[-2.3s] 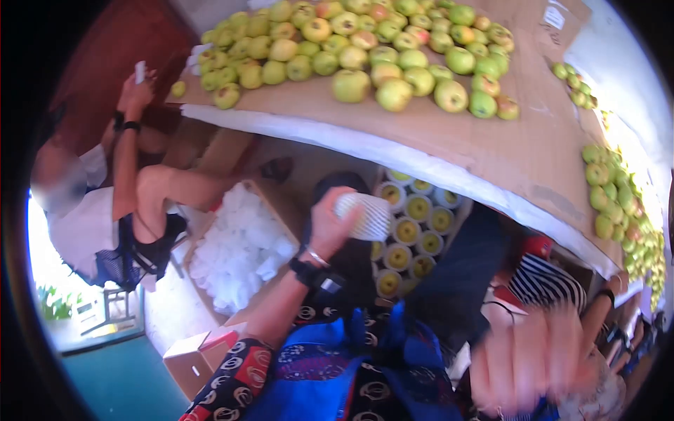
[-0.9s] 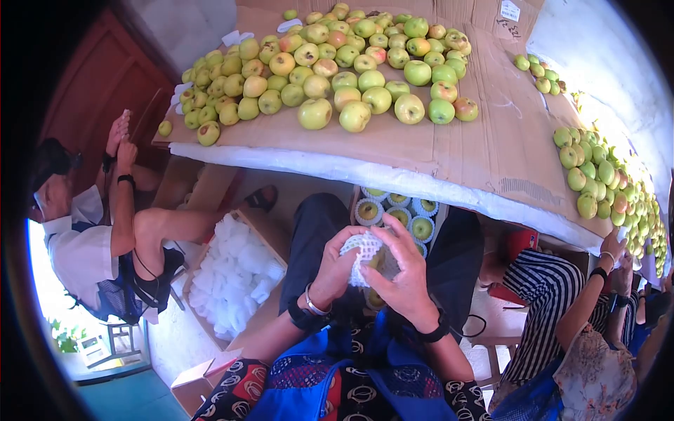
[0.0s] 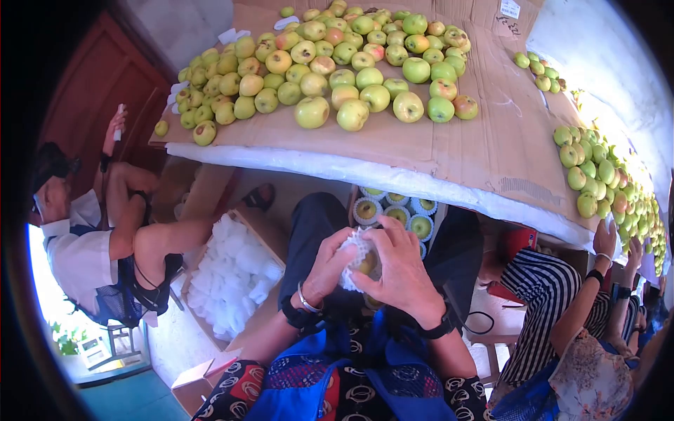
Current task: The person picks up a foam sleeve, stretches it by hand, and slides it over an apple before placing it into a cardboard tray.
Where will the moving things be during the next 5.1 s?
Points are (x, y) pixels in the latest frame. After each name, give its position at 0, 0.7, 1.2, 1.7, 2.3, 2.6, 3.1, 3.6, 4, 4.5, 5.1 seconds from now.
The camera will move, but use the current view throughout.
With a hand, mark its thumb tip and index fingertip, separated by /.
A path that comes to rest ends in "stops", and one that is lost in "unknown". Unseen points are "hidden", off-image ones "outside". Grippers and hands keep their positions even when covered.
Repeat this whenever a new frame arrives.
yellow-green apple in white foam net: (358, 259) (344, 248) (350, 248) (336, 238) (348, 248) (363, 252) (356, 255) (345, 258) (348, 260) (346, 266) (355, 281)
left hand: (355, 247)/(365, 240) (319, 225)/(350, 223) (331, 228)/(348, 227) (308, 224)/(335, 215) (325, 236)/(350, 230) (328, 226)/(354, 225) (335, 230)/(361, 232) (328, 236)/(344, 236) (334, 239)/(353, 239) (326, 243)/(347, 242) (341, 251)/(360, 259)
right hand: (357, 271)/(369, 233) (375, 261)/(375, 242) (358, 265)/(368, 250) (353, 281)/(363, 259) (334, 270)/(372, 219) (349, 275)/(385, 223) (355, 275)/(387, 224) (366, 246)/(352, 237) (371, 247)/(354, 238) (374, 256)/(365, 235) (371, 286)/(361, 265)

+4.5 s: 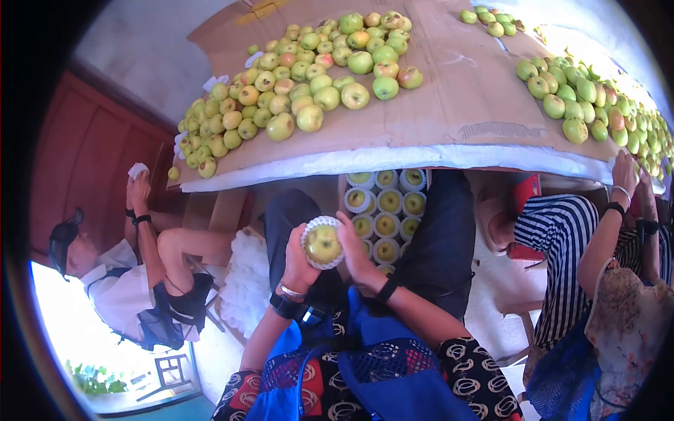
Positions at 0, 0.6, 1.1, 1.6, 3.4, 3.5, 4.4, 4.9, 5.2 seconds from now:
yellow-green apple in white foam net: (323, 242) (329, 252) (331, 250) (394, 179) (390, 181) (392, 181) hidden hidden hidden
left hand: (302, 224)/(321, 220) (312, 228)/(331, 231) stops
right hand: (343, 227)/(339, 213) (339, 251)/(334, 237) (334, 248)/(330, 243) (394, 175)/(404, 178) (391, 172)/(401, 170) (390, 177)/(400, 175) (376, 195)/(384, 194) (264, 288)/(262, 278) (216, 321)/(210, 309)

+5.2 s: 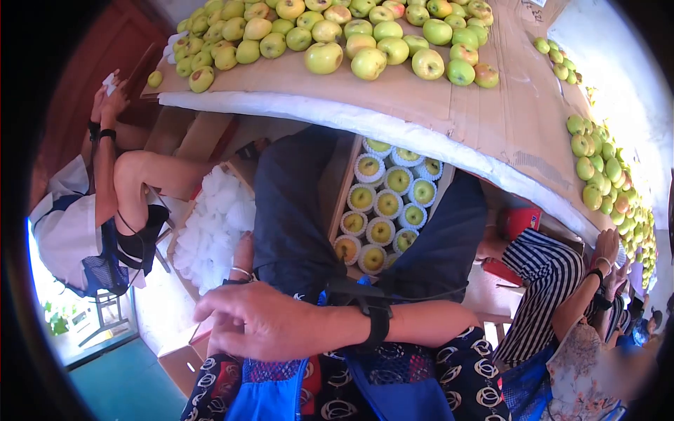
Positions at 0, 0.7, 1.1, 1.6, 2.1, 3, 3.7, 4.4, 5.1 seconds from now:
white foam net sleeve: hidden (207, 254) (303, 216) (328, 222) (319, 209) (320, 215) (323, 199) (320, 213) (349, 218)
left hand: (256, 252)/(257, 238) (201, 252)/(198, 245) (290, 207)/(290, 202) (313, 220)/(313, 210) (310, 205)/(306, 189) (301, 210)/(306, 201) (312, 215)/(297, 187) (313, 210)/(300, 187) (329, 221)/(289, 158)
right hand: (220, 345)/(202, 318) (282, 238)/(274, 229) (311, 217)/(314, 199) (330, 211)/(334, 207) (340, 206)/(343, 192) (334, 221)/(338, 210) (337, 211)/(345, 205) (362, 199)/(373, 166) (344, 195)/(345, 179)

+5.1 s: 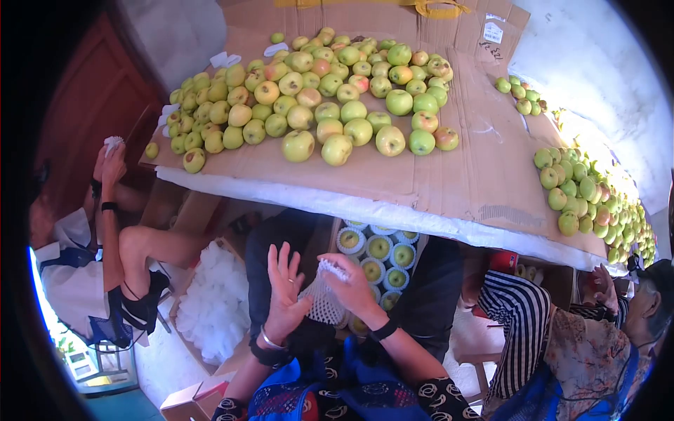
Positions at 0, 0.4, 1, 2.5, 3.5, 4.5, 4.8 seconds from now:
white foam net sleeve: (329, 293) (321, 289) (327, 272) (309, 275) (323, 289) (331, 287) (330, 279)
red-blushed yellow apple: (445, 139) (445, 139) (445, 139) (462, 181) (362, 286) (346, 288) (351, 290)
left hand: (311, 297)/(274, 247) (335, 306)/(334, 284) (338, 290)/(340, 293) (297, 284)/(294, 274) (312, 287)/(305, 268) (331, 285)/(332, 282) (332, 288)/(332, 283)
right hand: (323, 274)/(322, 260) (310, 267)/(318, 253) (331, 221)/(325, 210) (476, 185)/(473, 174) (381, 287)/(359, 272) (345, 302)/(353, 275) (342, 304)/(362, 270)

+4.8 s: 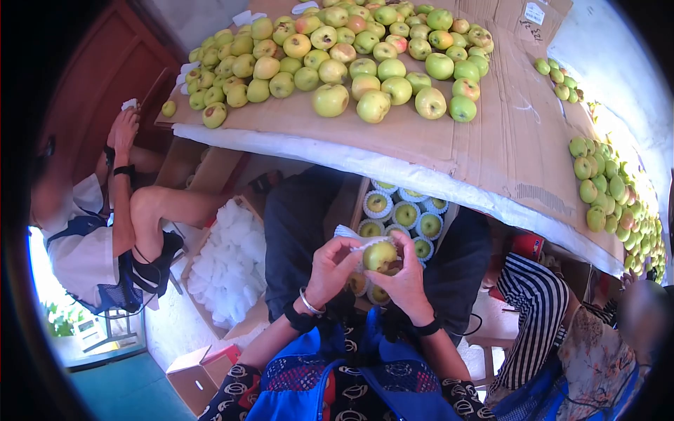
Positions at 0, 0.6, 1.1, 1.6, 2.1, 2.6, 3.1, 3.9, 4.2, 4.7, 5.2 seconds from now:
white foam net sleeve: (358, 244) (369, 236) (368, 239) (354, 229) (377, 228) (380, 241) (372, 259) (340, 250) (345, 252) (345, 255) (357, 259)
red-blushed yellow apple: (380, 258) (371, 237) (367, 250) (353, 237) (378, 236) (384, 246) (374, 260) (339, 247) (343, 250) (340, 252) (353, 257)
left hand: (360, 254)/(361, 249) (365, 242)/(356, 236) (365, 259)/(359, 234) (351, 247)/(340, 224) (357, 256)/(353, 242) (372, 279)/(368, 270) (347, 225)/(366, 225) (319, 222)/(343, 223) (323, 225)/(348, 227) (325, 226)/(346, 227) (340, 237)/(350, 236)
right hand: (369, 273)/(393, 237) (371, 253)/(387, 225) (386, 242)/(386, 238) (364, 261)/(380, 234) (365, 257)/(394, 225) (371, 252)/(392, 226) (364, 265)/(375, 238) (354, 286)/(356, 258) (357, 278)/(353, 266) (368, 273)/(370, 259) (362, 270)/(373, 244)

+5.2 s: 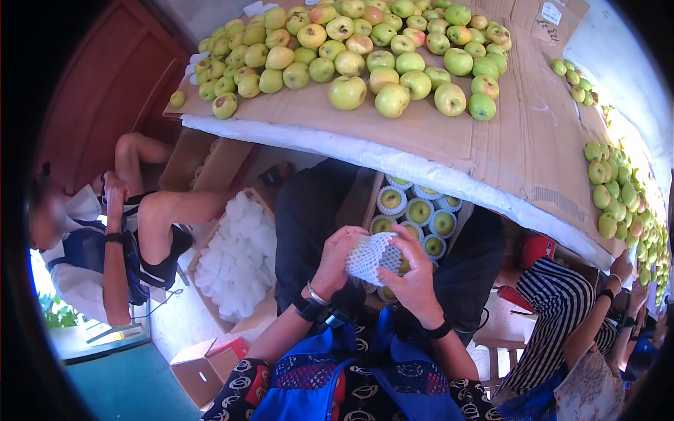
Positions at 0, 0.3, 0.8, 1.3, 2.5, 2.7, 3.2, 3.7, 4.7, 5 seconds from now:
white foam net sleeve: (373, 258) (370, 259) (366, 266) (352, 248) (366, 250) (374, 249) (371, 249) (378, 248) (367, 244) (358, 235)
red-blushed yellow apple: (371, 258) (371, 259) (366, 265) (352, 245) (371, 251) (379, 248) (371, 248) (378, 247) (367, 243) (358, 234)
left hand: (356, 235)/(366, 234) (364, 240)/(373, 244) (364, 246)/(375, 235) (339, 230)/(358, 226) (349, 231)/(368, 227) (348, 226)/(370, 224) (353, 228)/(375, 230) (354, 230)/(376, 229) (346, 225)/(374, 224) (331, 221)/(358, 217)
right hand: (378, 270)/(390, 243) (369, 269)/(382, 237) (364, 273)/(373, 244) (383, 261)/(384, 250) (348, 275)/(385, 221) (358, 268)/(396, 218) (370, 267)/(398, 218) (404, 236)/(385, 225) (396, 234)/(383, 221) (388, 247)/(379, 240)

